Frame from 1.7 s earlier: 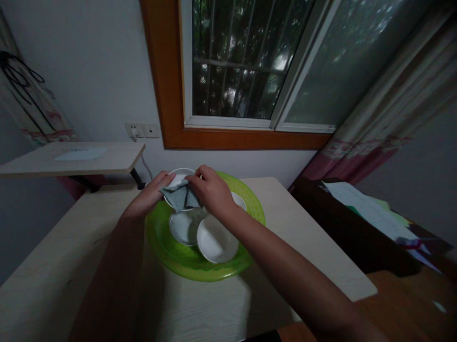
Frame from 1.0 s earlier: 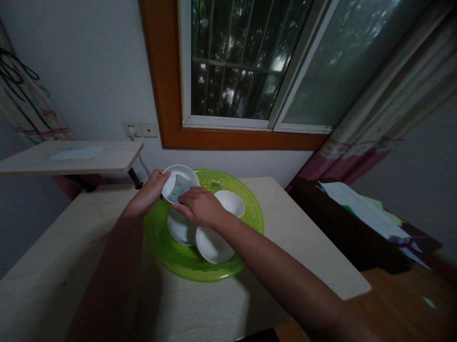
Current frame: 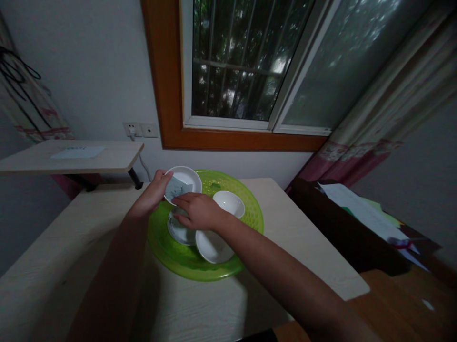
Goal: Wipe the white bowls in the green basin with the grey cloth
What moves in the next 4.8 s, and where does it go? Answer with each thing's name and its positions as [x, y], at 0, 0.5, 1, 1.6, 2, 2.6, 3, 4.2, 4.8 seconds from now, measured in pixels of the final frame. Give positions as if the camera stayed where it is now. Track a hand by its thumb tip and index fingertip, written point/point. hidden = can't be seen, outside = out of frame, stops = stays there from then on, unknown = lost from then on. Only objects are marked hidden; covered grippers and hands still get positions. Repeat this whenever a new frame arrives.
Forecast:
grey cloth: [178, 192] [186, 181] [177, 193] [188, 181] [180, 195] [186, 183] [179, 189] [178, 191] [184, 187]
right hand: [175, 216]/[172, 203] [174, 217]/[183, 188] [174, 217]/[173, 205] [175, 215]/[188, 196] [171, 219]/[175, 206] [182, 199]/[191, 198] [173, 210]/[174, 205] [174, 209]/[173, 206] [177, 201]/[186, 206]

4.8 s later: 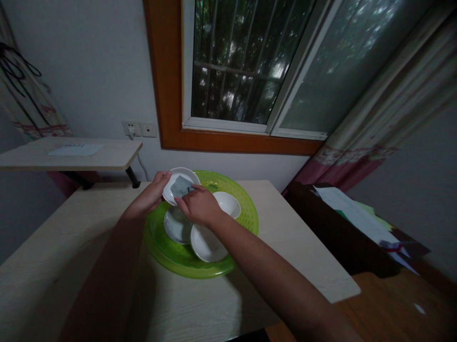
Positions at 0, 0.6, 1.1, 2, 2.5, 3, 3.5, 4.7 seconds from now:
grey cloth: [181, 187] [183, 186] [179, 191] [182, 187] [178, 193] [180, 194] [173, 198] [175, 198]
right hand: [175, 200]/[183, 206] [177, 197]/[186, 203] [175, 203]/[179, 208] [175, 203]/[185, 204] [184, 195]/[177, 190] [180, 202]/[181, 199] [173, 215]/[169, 199] [167, 221]/[169, 194]

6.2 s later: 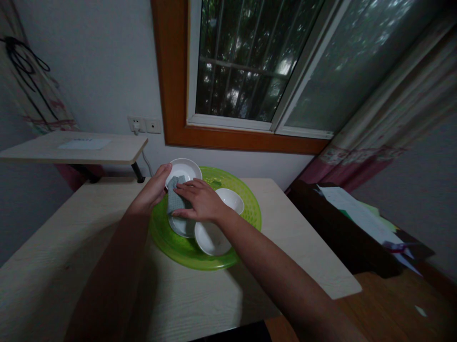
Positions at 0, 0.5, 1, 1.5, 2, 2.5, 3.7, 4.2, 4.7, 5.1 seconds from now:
grey cloth: [176, 195] [178, 188] [184, 185] [184, 186] [176, 192] [184, 187] [175, 194] [188, 183] [177, 193] [178, 195]
right hand: [172, 215]/[173, 191] [182, 200]/[178, 194] [189, 193]/[188, 196] [189, 196]/[189, 196] [172, 208]/[175, 194] [187, 197]/[185, 192] [172, 212]/[173, 193] [181, 197]/[188, 189] [175, 206]/[175, 194] [181, 200]/[182, 191]

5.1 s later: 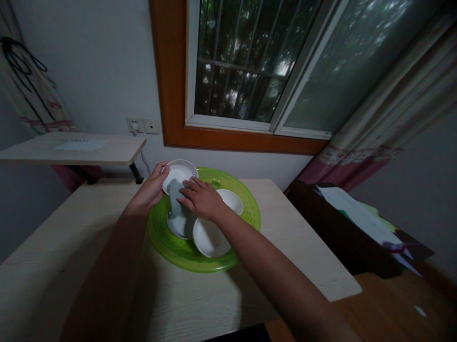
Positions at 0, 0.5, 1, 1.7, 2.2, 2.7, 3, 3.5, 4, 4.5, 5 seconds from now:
right hand: [179, 201]/[180, 192] [177, 202]/[178, 191] [175, 205]/[173, 195] [171, 211]/[169, 196] [170, 211]/[172, 191] [177, 201]/[185, 198] [183, 202]/[186, 200] [187, 200]/[185, 199] [171, 213]/[168, 192] [188, 199]/[187, 199] [189, 198]/[189, 198]

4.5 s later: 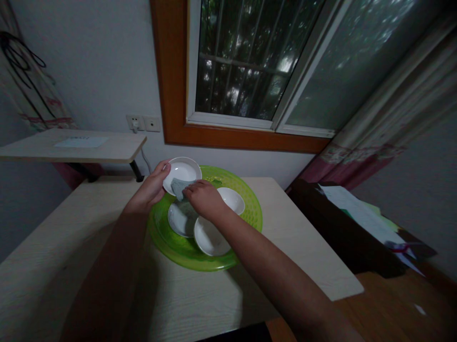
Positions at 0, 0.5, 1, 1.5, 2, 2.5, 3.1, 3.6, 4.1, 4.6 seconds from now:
grey cloth: [180, 188] [183, 187] [183, 188] [183, 187] [175, 191] [179, 186] [180, 197] [173, 197] [178, 191] [174, 189]
left hand: [174, 163]/[175, 162] [177, 170]/[170, 164] [174, 181]/[170, 161] [177, 169]/[176, 162] [176, 169]/[177, 163] [178, 171]/[179, 165] [178, 170]/[179, 166] [176, 167]/[175, 164] [174, 165]/[172, 163] [179, 168]/[177, 165]
right hand: [189, 198]/[188, 197] [190, 196]/[190, 197] [189, 197]/[188, 197] [177, 199]/[187, 198] [168, 210]/[171, 192] [170, 205]/[175, 184] [172, 202]/[187, 200] [177, 204]/[182, 200] [185, 198]/[186, 197] [179, 199]/[178, 197]

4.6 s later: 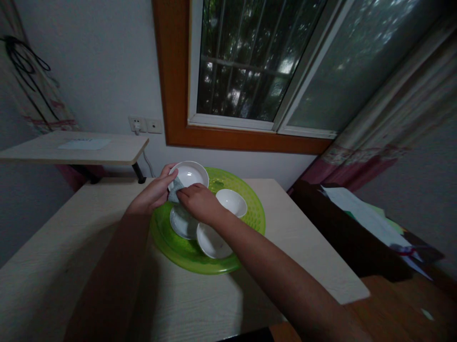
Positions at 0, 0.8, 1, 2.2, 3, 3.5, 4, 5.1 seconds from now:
grey cloth: [176, 191] [181, 190] [174, 192] [177, 192] [174, 196] [187, 185] [175, 196] [185, 191]
left hand: [181, 170]/[179, 166] [175, 165]/[172, 164] [174, 163]/[173, 162] [175, 167]/[177, 159] stops
right hand: [181, 201]/[180, 198] [186, 199]/[184, 195] [171, 214]/[171, 192] [169, 211]/[177, 196] [167, 213]/[169, 194] [180, 200]/[189, 191] [170, 216]/[171, 195] [180, 199]/[189, 198]

